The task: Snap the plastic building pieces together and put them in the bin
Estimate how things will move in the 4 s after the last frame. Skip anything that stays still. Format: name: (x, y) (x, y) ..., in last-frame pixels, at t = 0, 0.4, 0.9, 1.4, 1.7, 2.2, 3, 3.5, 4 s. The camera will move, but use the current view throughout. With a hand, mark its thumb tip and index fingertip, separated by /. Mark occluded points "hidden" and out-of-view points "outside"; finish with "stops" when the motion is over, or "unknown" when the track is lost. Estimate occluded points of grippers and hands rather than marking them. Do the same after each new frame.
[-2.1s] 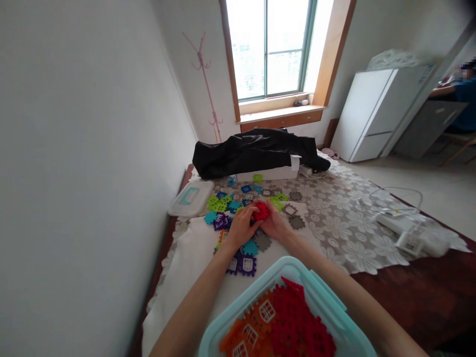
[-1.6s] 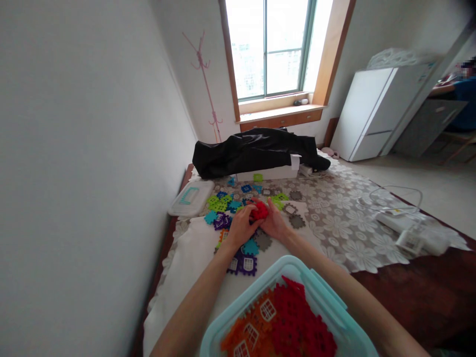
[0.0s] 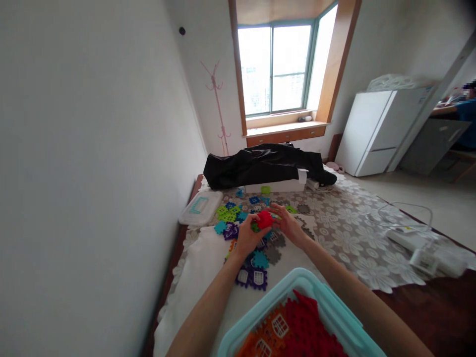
stack of red building pieces: (264, 219) (263, 219) (273, 229) stops
left hand: (269, 228)/(260, 222) (270, 228)/(259, 221) (276, 237)/(270, 230) (277, 239)/(272, 231) (277, 239)/(272, 231) (277, 239)/(272, 231) (278, 239)/(272, 231) (277, 240)/(270, 231) (277, 239)/(267, 230)
right hand: (280, 207)/(272, 206) (278, 230)/(275, 230) (273, 234)/(277, 237) unknown

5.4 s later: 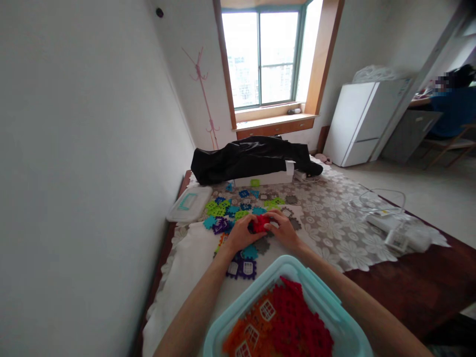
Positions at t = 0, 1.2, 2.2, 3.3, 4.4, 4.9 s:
stack of red building pieces: (260, 223) (251, 207) (292, 301) hidden hidden hidden
left hand: (266, 234)/(257, 225) (258, 216)/(247, 211) (300, 337)/(291, 294) (256, 224)/(253, 217) stops
right hand: (265, 224)/(262, 219) (275, 211)/(270, 210) (287, 205)/(282, 208) (276, 225)/(265, 214) (268, 222)/(266, 221) (273, 218)/(271, 216)

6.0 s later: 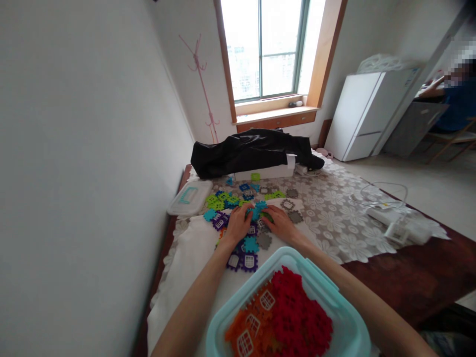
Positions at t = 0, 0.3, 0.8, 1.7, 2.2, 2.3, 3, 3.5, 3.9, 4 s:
left hand: (251, 212)/(255, 208) (252, 212)/(251, 204) (255, 213)/(254, 213) (257, 218)/(257, 212) stops

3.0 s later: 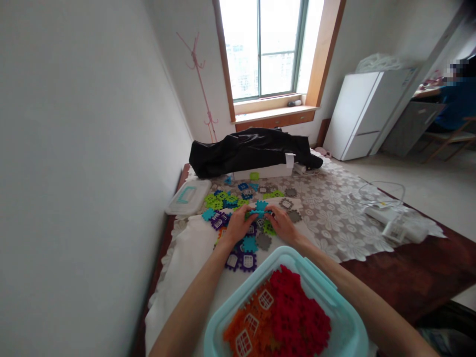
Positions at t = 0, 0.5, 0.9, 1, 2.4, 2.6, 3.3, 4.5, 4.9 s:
left hand: (256, 214)/(255, 212) (257, 217)/(255, 206) (258, 216)/(256, 215) (257, 215)/(256, 214) (258, 216)/(253, 219) (259, 217)/(254, 219) (259, 218)/(257, 218) (259, 217)/(258, 213) (259, 239)/(256, 235)

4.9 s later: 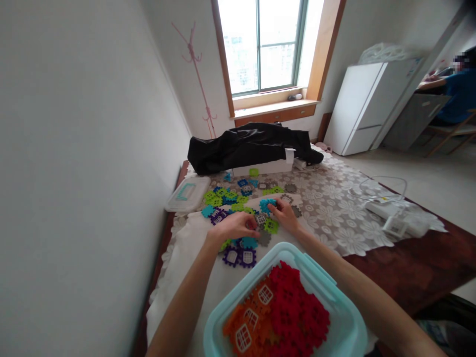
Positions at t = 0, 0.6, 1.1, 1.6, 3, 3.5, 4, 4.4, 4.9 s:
turquoise building piece: (250, 241) (253, 240) (257, 218) (257, 211) hidden hidden hidden hidden hidden
left hand: (258, 235)/(256, 231) (252, 251)/(252, 239) (254, 220)/(259, 217) (255, 209)/(254, 204) (246, 214)/(249, 210) (257, 214)/(253, 211) (229, 219)/(227, 211) (234, 223)/(230, 211) (238, 225)/(236, 212)
right hand: (268, 205)/(269, 208) (267, 207)/(268, 209) (265, 209)/(266, 211) (264, 211)/(264, 212) (261, 216)/(262, 212) (260, 218)/(262, 211) (263, 213)/(265, 207) stops

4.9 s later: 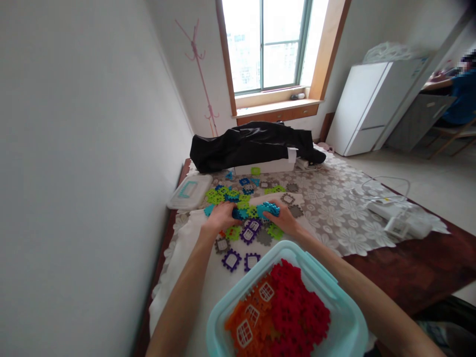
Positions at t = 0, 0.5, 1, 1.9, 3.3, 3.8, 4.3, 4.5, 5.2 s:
dark blue building pieces: (239, 213) (239, 211) (234, 204) (246, 207) (250, 209) (256, 210) (259, 211) (261, 209) hidden
left hand: (239, 223)/(237, 210) (241, 220)/(237, 210) (239, 212)/(234, 203) (253, 218)/(249, 203) (257, 216)/(251, 206) (262, 218)/(257, 208) (265, 217)/(264, 203) (266, 216)/(265, 199) (273, 222)/(273, 205)

